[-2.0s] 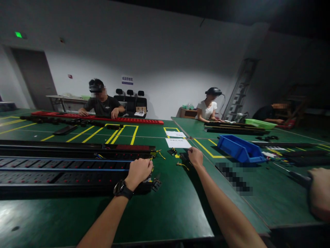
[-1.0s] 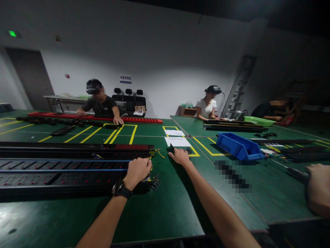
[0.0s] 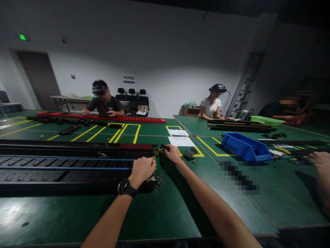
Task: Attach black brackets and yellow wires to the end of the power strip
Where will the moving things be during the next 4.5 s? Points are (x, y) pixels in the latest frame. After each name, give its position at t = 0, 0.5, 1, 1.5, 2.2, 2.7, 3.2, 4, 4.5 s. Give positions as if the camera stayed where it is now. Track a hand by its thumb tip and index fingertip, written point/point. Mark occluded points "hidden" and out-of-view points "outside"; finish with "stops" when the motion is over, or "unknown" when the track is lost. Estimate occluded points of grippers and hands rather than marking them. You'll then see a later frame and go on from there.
right hand: (166, 150)/(164, 148) (168, 149)/(167, 146) (166, 148)/(165, 148) (165, 151)/(163, 149) (162, 151)/(162, 150) (162, 153)/(162, 151) (193, 148)/(192, 146) (177, 158)/(176, 159) (167, 158)/(165, 158)

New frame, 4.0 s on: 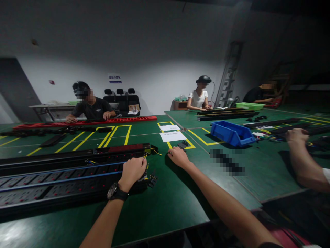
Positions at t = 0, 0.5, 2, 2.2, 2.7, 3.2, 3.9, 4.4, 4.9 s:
black plastic end cover: (180, 150) (180, 150) (180, 150) (180, 150) (180, 150) (180, 150) (180, 149) (179, 148) (167, 155)
short yellow wire: (169, 154) (161, 160) (151, 154) (150, 153) (147, 157) (147, 158) hidden hidden hidden
left hand: (145, 159)/(143, 166) (144, 160)/(143, 165) (146, 159)/(144, 162) (145, 159)/(143, 162) (145, 159)/(142, 163) (146, 160)/(144, 165) (148, 163)/(147, 164) stops
right hand: (169, 154)/(168, 155) (158, 156)/(157, 156) (156, 154)/(156, 155) unknown

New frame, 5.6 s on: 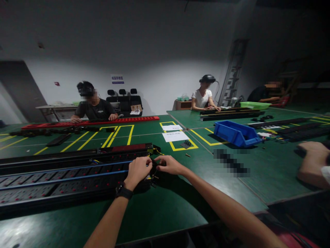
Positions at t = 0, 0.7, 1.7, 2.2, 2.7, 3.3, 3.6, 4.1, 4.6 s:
left hand: (150, 163)/(151, 164) (146, 161)/(148, 163) (155, 160)/(156, 159) (144, 154)/(144, 154) (144, 153)/(144, 154) (145, 153)/(144, 154) (146, 153)/(146, 154) (149, 154)/(148, 153) (148, 154)/(149, 154)
right hand: (157, 168)/(153, 163) (162, 162)/(155, 157) (157, 158)/(158, 158) (157, 154)/(155, 154) (155, 156)/(149, 153) (155, 157)/(148, 153) (155, 157)/(148, 153) (156, 159)/(148, 153) (181, 147)/(182, 140)

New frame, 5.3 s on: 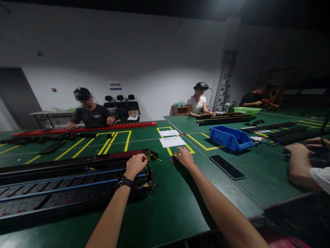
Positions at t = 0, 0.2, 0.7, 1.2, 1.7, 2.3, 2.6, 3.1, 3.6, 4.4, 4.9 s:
black bracket with yellow wires: (154, 154) (154, 154) (154, 154) (154, 154) (154, 154) (154, 154) (154, 154) (154, 154) (155, 156) (169, 151) (168, 149)
black plastic end cover: (176, 154) (172, 160) (172, 161) (167, 161) (155, 165) (152, 165) (151, 166) (151, 165) hidden hidden hidden
left hand: (146, 160)/(147, 160) (146, 160)/(147, 160) (146, 160)/(147, 160) (146, 160)/(147, 160) (146, 160)/(147, 159) (145, 160)/(146, 159) (144, 160)/(146, 159) (144, 160)/(146, 158) (143, 161)/(145, 160) (142, 159)/(144, 157) (145, 168)/(146, 169)
right hand: (177, 152)/(177, 149) (176, 154)/(175, 155) (176, 160)/(176, 158) (167, 166)/(162, 155) (160, 169)/(154, 162) (158, 169)/(149, 160) (156, 170)/(145, 159) (155, 169)/(145, 159) (160, 159)/(155, 154) (171, 154)/(171, 157) (165, 155)/(165, 157)

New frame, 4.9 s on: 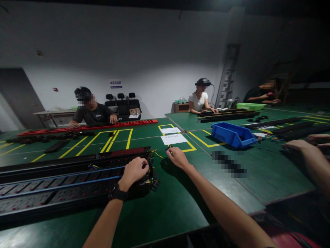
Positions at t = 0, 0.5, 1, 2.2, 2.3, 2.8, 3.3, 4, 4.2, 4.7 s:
black bracket with yellow wires: (154, 185) (154, 185) (154, 185) (154, 182) (156, 182) (173, 165) (184, 154) stops
black plastic end cover: hidden (159, 160) (177, 158) (177, 161) stops
short yellow wire: hidden hidden hidden hidden hidden (152, 181) (168, 166) (152, 181) stops
left hand: (147, 165)/(147, 166) (148, 166)/(148, 170) (147, 166)/(147, 168) (147, 163)/(147, 167) (147, 161)/(147, 166) (150, 156)/(151, 160) (162, 172)/(163, 172) (148, 161)/(148, 164) stops
right hand: (167, 152)/(167, 155) (156, 160)/(158, 164) (176, 157)/(177, 156) (158, 185)/(157, 182) (162, 185)/(161, 182) unknown

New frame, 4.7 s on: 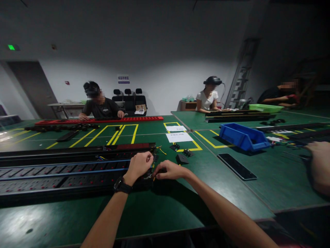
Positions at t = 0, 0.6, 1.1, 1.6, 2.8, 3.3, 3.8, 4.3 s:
short yellow wire: (154, 177) (179, 171) stops
left hand: (152, 157)/(151, 160) (149, 157)/(149, 160) (149, 156)/(150, 157) (151, 154)/(153, 153) (146, 150)/(146, 153) (150, 155)/(149, 159) (151, 157)/(149, 163) (152, 161)/(148, 168)
right hand: (157, 178)/(152, 178) (174, 148)/(172, 151) (175, 147)/(175, 148) (160, 151)/(160, 154) (175, 147)/(176, 151) (183, 148)/(184, 151) (192, 148)/(191, 151) (190, 151)/(190, 152)

